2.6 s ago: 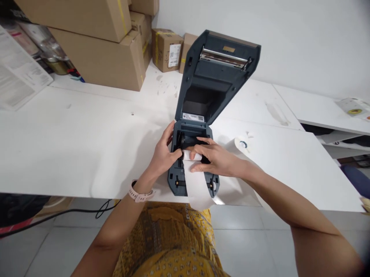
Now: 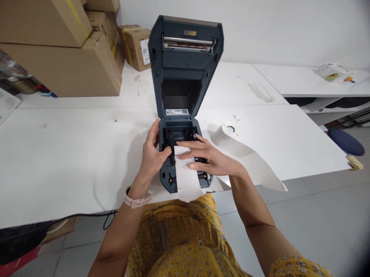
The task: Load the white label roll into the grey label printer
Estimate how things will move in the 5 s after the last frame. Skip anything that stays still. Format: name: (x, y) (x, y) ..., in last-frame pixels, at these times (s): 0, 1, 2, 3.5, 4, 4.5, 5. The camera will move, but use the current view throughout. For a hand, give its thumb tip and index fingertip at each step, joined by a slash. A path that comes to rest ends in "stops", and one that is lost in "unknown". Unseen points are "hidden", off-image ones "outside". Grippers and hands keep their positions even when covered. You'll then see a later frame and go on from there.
grey label printer with hinged lid: (180, 120) (180, 120) (180, 119) (182, 122) (193, 151) (188, 149) (188, 149)
left hand: (176, 145)/(160, 119) (176, 145)/(161, 120) (172, 142)/(168, 127) (204, 4)/(170, 26) (188, 172)/(192, 156) (184, 170)/(157, 147) (172, 204)/(177, 206)
right hand: (188, 170)/(178, 160) (187, 175)/(176, 143) (193, 204)/(181, 169) (204, 232)/(190, 203) (240, 174)/(231, 158) (202, 168)/(213, 142) (204, 170)/(212, 143)

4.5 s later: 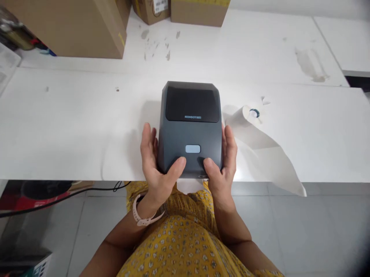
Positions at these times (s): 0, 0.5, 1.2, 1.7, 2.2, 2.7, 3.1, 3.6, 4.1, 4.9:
grey label printer with hinged lid: (191, 131) (192, 131) (192, 132) (190, 130) (194, 124) (186, 97) (188, 94) (186, 95) (188, 93) (189, 92)
small narrow white label roll: (187, 132) (187, 132) (187, 132) (187, 132) (187, 132) (187, 132) (186, 132) (188, 132) (239, 103) (221, 116)
left hand: (182, 156)/(151, 125) (165, 187)/(171, 189) (189, 191)/(181, 207) (173, 170)/(156, 138) (141, 148)/(139, 114) (172, 126)/(164, 98) (171, 126)/(163, 95) (166, 127)/(160, 91) (165, 125)/(164, 95) (167, 123)/(168, 100)
right hand: (205, 156)/(226, 126) (207, 158)/(224, 128) (203, 162)/(205, 144) (189, 166)/(188, 152) (213, 160)/(249, 107) unknown

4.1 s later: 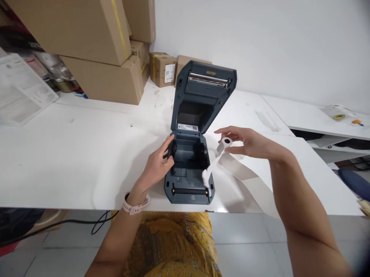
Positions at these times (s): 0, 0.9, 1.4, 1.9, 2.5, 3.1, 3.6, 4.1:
grey label printer with hinged lid: (191, 135) (191, 134) (191, 134) (190, 135) (190, 136) (192, 135) (191, 136) (194, 143)
small narrow white label roll: (225, 144) (213, 151) stops
large wide white label roll: (228, 151) (234, 155) (217, 149) (187, 155) stops
left hand: (172, 156)/(174, 135) (174, 154)/(176, 138) (174, 155)/(172, 135) (171, 157)/(180, 142) (172, 157)/(176, 139) (208, 177)/(202, 163) (205, 204)/(203, 170) (207, 215)/(208, 181)
right hand: (224, 149)/(215, 135) (231, 165)/(226, 147) (208, 165)/(203, 140) (182, 166)/(181, 148) (191, 160)/(183, 151) (232, 66)/(217, 65) (228, 69)/(217, 68) (238, 96)/(225, 79)

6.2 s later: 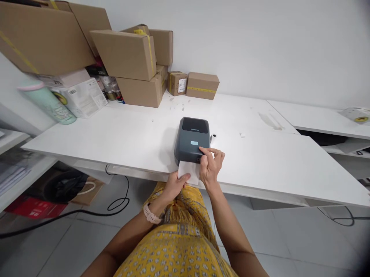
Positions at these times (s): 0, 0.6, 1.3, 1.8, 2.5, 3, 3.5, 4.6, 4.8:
grey label printer with hinged lid: (194, 139) (194, 139) (194, 139) (195, 126) stops
large wide white label roll: (193, 136) (193, 136) (193, 136) (193, 136) (192, 133) (192, 136) (201, 134) (222, 130) (222, 130)
left hand: (192, 174)/(186, 180) (172, 152)/(173, 147) (179, 155)/(174, 140) (176, 118)/(174, 111) (180, 137)/(180, 124) stops
right hand: (205, 155)/(199, 146) (191, 147)/(194, 146) (206, 161)/(212, 146) (212, 112)/(219, 94) (190, 125)/(189, 119) (188, 141)/(185, 128) unknown

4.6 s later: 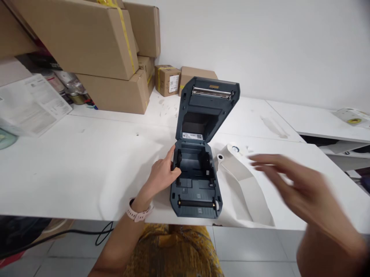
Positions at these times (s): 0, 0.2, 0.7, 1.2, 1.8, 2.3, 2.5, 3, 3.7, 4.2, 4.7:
small narrow white label roll: (220, 159) (220, 159) (218, 160) (233, 162) (191, 173) (193, 173) (191, 172) (191, 172) (192, 173) stops
left hand: (175, 169)/(174, 145) (175, 169)/(174, 145) (175, 169)/(174, 145) (176, 169)/(174, 145) (178, 168)/(174, 145) (184, 166)/(175, 145) (183, 167)/(175, 145) (182, 167)/(175, 144) (181, 167)/(175, 144) (184, 166)/(175, 144) (184, 166)/(175, 143)
right hand: (249, 169)/(239, 160) (228, 162)/(217, 152) (216, 164)/(212, 155) (232, 166)/(223, 153) (186, 176)/(184, 169) (190, 173)/(183, 170) (191, 175)/(185, 172) (193, 198)/(188, 179) (183, 243)/(182, 199) (203, 221)/(182, 203) (196, 223)/(181, 206)

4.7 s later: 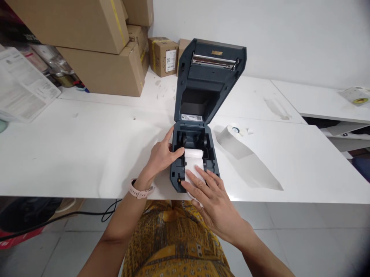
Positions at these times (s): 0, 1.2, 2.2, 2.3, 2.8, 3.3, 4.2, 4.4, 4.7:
grey label printer with hinged lid: (194, 125) hidden (195, 155) (195, 155) (195, 155) (195, 144) (195, 128) stops
right hand: (195, 198)/(181, 183) (209, 251)/(199, 247) (231, 222)/(227, 212) (228, 208)/(220, 193) (205, 184)/(199, 166) unknown

